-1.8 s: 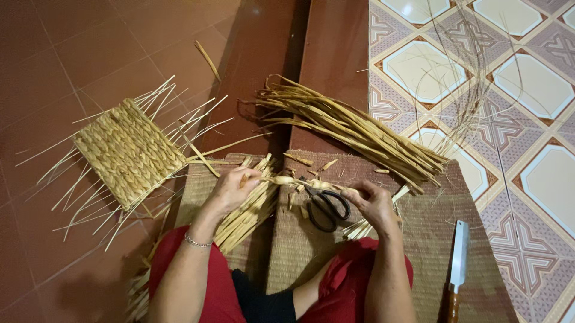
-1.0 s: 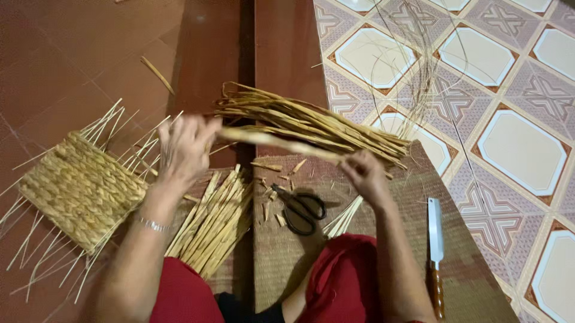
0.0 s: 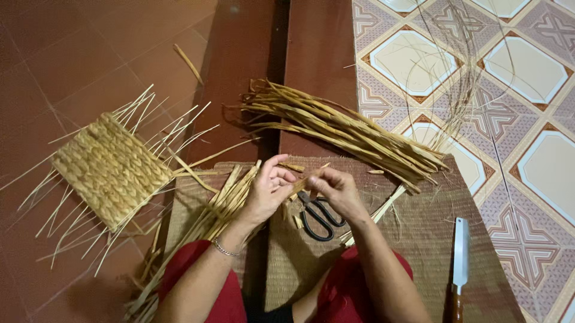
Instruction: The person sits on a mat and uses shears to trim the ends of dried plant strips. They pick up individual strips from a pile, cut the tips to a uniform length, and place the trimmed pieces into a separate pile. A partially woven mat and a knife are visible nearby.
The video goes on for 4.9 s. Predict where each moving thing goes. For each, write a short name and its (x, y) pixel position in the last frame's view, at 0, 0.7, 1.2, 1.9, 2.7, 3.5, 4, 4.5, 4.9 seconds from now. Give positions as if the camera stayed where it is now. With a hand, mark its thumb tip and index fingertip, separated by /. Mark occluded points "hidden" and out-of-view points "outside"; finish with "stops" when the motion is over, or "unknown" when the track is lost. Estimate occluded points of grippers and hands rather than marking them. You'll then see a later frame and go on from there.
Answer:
dried plant strip: (287, 190) (249, 192) (271, 182) (279, 186) (282, 211) (281, 199) (271, 189) (272, 187) (288, 199)
left hand: (293, 186)/(289, 160) (275, 191)/(278, 186) (262, 181)/(267, 178) (272, 187)/(273, 186) (302, 209)/(305, 191) (290, 200)/(294, 193) (267, 190)/(272, 184) (264, 186)/(270, 177) (282, 204)/(283, 207)
right hand: (313, 179)/(309, 177) (325, 180)/(326, 164) (313, 193)/(308, 195) (307, 196)/(302, 193) (312, 194)/(311, 189) (323, 187)/(317, 187) (331, 193)/(317, 178) (304, 199)/(302, 198) (307, 190)/(307, 190)

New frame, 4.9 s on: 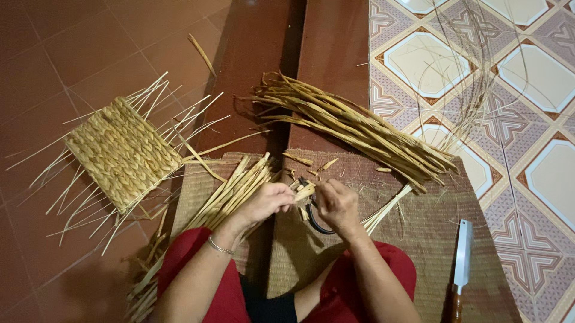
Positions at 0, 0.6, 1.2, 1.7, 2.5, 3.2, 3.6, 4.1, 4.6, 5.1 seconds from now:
dried plant strip: (298, 194) (301, 191) (311, 194) (308, 193) (293, 187) (296, 191) (303, 190) (310, 195) (309, 194) (283, 173)
left hand: (292, 198)/(292, 201) (295, 194)/(297, 196) (310, 203)/(316, 188) (307, 192)/(309, 194) (289, 187)/(291, 182) (300, 200)/(300, 192) (292, 188)/(291, 190) (311, 198)/(313, 193) (308, 192)/(306, 192) (254, 172)/(255, 162)
right hand: (317, 186)/(318, 186) (317, 188)/(317, 188) (317, 190)/(317, 186) (318, 195)/(316, 187) (317, 191)/(312, 178) (315, 188)/(316, 191) (313, 192)/(315, 190) (317, 194)/(318, 191) (313, 194)/(315, 193) (343, 190)/(346, 187)

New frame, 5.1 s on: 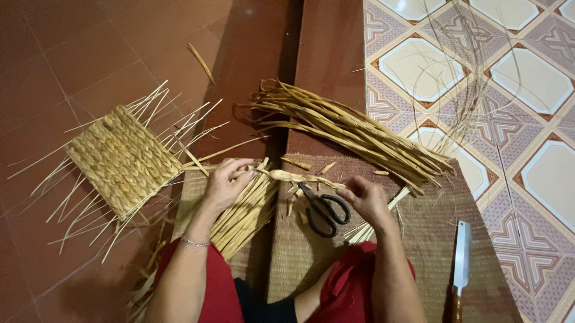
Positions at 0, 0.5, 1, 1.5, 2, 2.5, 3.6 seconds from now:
dried plant strip: (280, 175) (271, 181) (299, 153) (350, 137) hidden hidden hidden
dried plant strip: hidden hidden hidden hidden hidden (227, 205) (249, 171)
left hand: (251, 175)/(252, 165) (242, 180)/(240, 182) (263, 146)/(270, 147) (300, 144)/(303, 139) (234, 189)/(238, 189) (239, 190)/(239, 189) (257, 173)/(261, 166)
right hand: (340, 191)/(343, 188) (352, 184)/(350, 185) (393, 184)/(395, 183) (432, 166)/(434, 162) (412, 163)/(415, 158) (326, 191)/(325, 191) (312, 194)/(307, 179)

